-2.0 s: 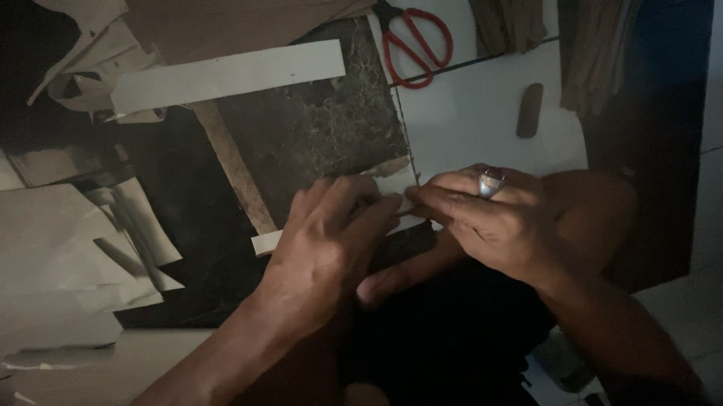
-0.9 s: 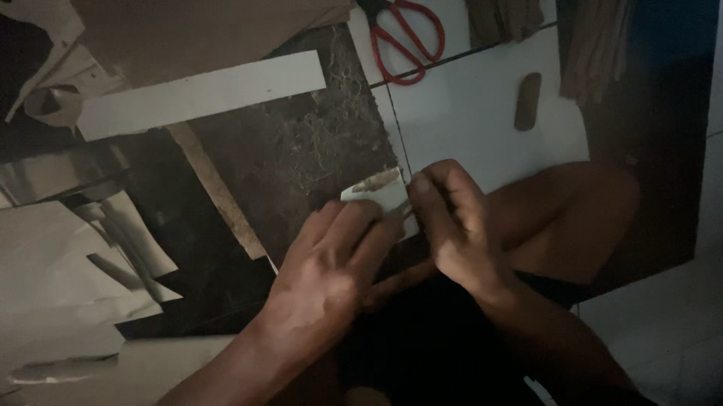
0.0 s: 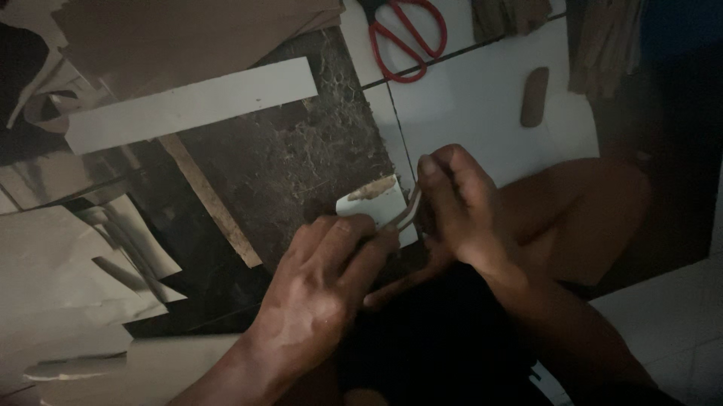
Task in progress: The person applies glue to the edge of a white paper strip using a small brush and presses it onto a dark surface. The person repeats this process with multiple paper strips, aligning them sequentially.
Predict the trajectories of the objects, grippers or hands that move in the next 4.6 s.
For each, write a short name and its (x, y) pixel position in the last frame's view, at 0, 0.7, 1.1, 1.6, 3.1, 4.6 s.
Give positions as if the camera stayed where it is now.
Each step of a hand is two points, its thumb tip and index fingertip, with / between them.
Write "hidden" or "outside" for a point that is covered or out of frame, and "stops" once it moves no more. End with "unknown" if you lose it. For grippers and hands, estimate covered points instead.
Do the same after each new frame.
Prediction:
white and brown paper strip: (395, 224) (403, 223) (406, 220) (413, 211) (530, 127) hidden
white and brown paper strip: (193, 104) (193, 104) (193, 104) (193, 104) (193, 104) (330, 248)
left hand: (362, 267)/(386, 236) (368, 274)/(386, 237) (380, 271)/(390, 236) (378, 264)/(392, 234) (374, 268)/(395, 224) (350, 262)/(367, 221)
right hand: (428, 164)/(423, 179) (429, 146)/(427, 162) (430, 136)/(429, 153) (433, 128)/(432, 147) (678, 81)/(652, 98) (423, 241)/(411, 206)

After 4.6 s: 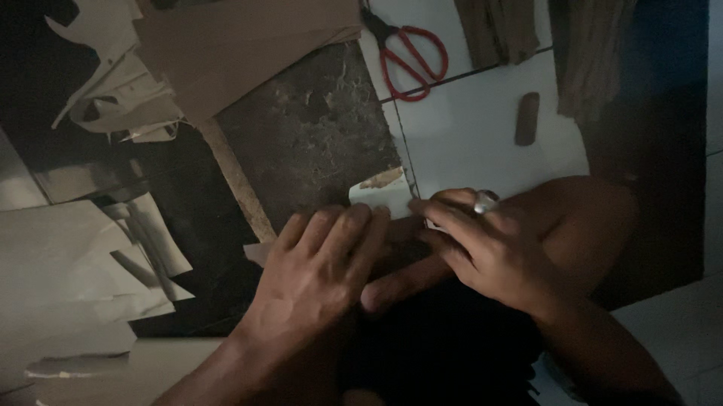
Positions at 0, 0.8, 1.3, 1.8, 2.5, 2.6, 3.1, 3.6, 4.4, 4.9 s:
white and brown paper strip: (345, 239) (339, 237) (338, 242) (339, 246) (387, 222) (390, 221) (409, 220) (412, 218) (418, 209) (420, 203)
left hand: (363, 251)/(378, 213) (376, 249)/(392, 208) (363, 255)/(388, 219) (366, 262)/(391, 226) (414, 276)/(402, 225) (416, 276)/(400, 227) (416, 263)/(400, 235) (394, 255)/(401, 233) (400, 249)/(405, 234) (402, 244)/(406, 230)
right hand: (427, 238)/(416, 205) (434, 220)/(413, 198) (429, 224)/(419, 205) (435, 224)/(419, 218) (424, 190)/(418, 203) (424, 189)/(416, 200) (428, 177)/(423, 195) (435, 168)/(431, 183) (442, 146)/(438, 162) (454, 137)/(449, 156)

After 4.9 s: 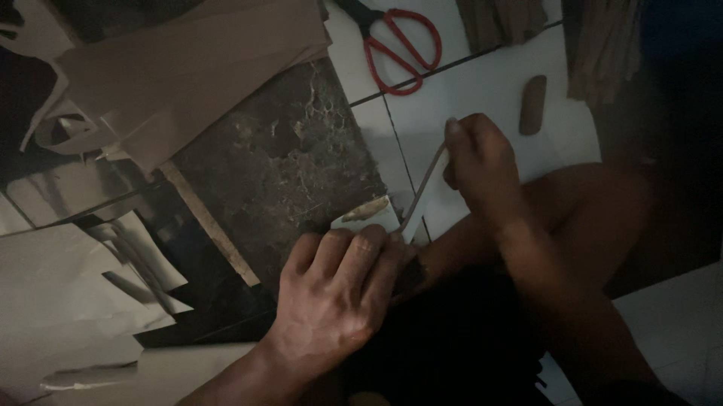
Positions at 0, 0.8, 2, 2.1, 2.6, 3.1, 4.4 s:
white and brown paper strip: (412, 206) (387, 180) (320, 261) (321, 260) (348, 252) (393, 232) (408, 235)
left hand: (389, 260)/(394, 244) (369, 249)/(354, 180) (352, 284)/(373, 249) (354, 284)/(376, 245) (406, 290)/(389, 245) (378, 285)/(384, 251) (375, 282)/(387, 254)
right hand: (452, 124)/(448, 143) (499, 236)/(489, 230) (409, 235)/(401, 227) (412, 237)/(404, 233) (424, 209)/(416, 209) (422, 201)/(416, 210) (434, 164)/(430, 178)

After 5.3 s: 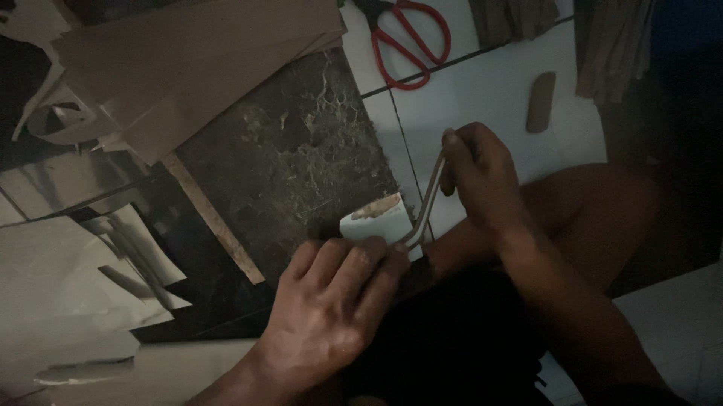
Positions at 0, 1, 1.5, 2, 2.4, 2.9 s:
white and brown paper strip: (421, 222) outside hidden hidden hidden hidden
white and brown paper strip: hidden hidden (209, 2) outside (338, 234) (322, 257)
left hand: (384, 280)/(398, 252) (321, 249)/(338, 204) (234, 96)/(201, 40) (148, 16)/outside (306, 318)/(329, 232) (343, 275)/(367, 232)
right hand: (448, 136)/(445, 151) (646, 10)/outside (549, 50)/(545, 41) (501, 122)/(497, 116) (426, 228)/(412, 200) (419, 227)/(400, 212)

